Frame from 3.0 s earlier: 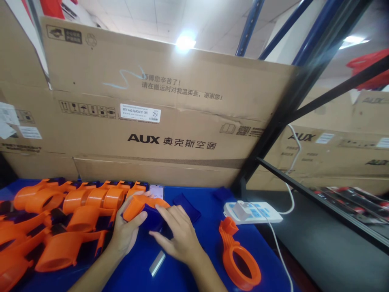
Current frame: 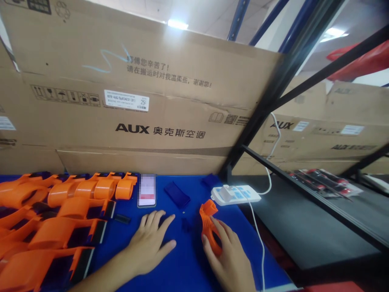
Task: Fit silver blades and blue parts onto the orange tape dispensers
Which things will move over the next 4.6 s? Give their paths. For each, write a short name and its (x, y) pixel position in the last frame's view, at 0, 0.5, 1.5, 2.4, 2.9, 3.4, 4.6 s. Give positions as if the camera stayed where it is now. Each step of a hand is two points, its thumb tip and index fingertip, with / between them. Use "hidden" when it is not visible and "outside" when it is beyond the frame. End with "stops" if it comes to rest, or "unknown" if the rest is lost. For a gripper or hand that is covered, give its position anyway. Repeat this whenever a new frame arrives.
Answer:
orange tape dispenser: (210, 227) (157, 212) (111, 204) (140, 231) (141, 235) (137, 234) (112, 224)
silver blade: hidden hidden hidden (164, 194) (162, 196) (163, 195) (120, 180)
left hand: (172, 242)/(175, 216) (154, 212)/(152, 191) (101, 188)/(112, 191) (145, 199)/(149, 204) (146, 200)/(150, 205) (146, 199)/(146, 212) (111, 189)/(118, 198)
right hand: (206, 235)/(211, 216) (161, 222)/(162, 199) (140, 252)/(130, 223) (165, 193)/(165, 195) (164, 197)/(163, 198) (165, 195)/(164, 196) (126, 242)/(123, 230)

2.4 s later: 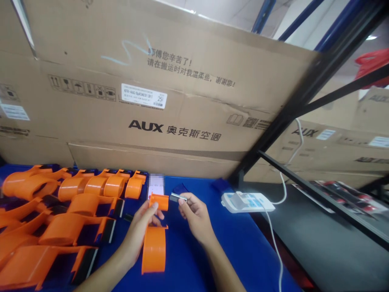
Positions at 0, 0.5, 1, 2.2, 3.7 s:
orange tape dispenser: (154, 238) (155, 241) (151, 240) (127, 228) (155, 241)
silver blade: (178, 198) (177, 201) (178, 200) (134, 180) (154, 197)
small black strip: (128, 217) (128, 217) (128, 217) hidden (152, 202)
left hand: (157, 201)/(160, 207) (159, 203)/(162, 208) (159, 202)/(158, 216) (123, 189)/(131, 199) (156, 201)/(156, 212)
right hand: (179, 197)/(178, 199) (178, 201)/(176, 202) (180, 199)/(177, 200) (136, 246)/(134, 233) (172, 212)/(165, 203)

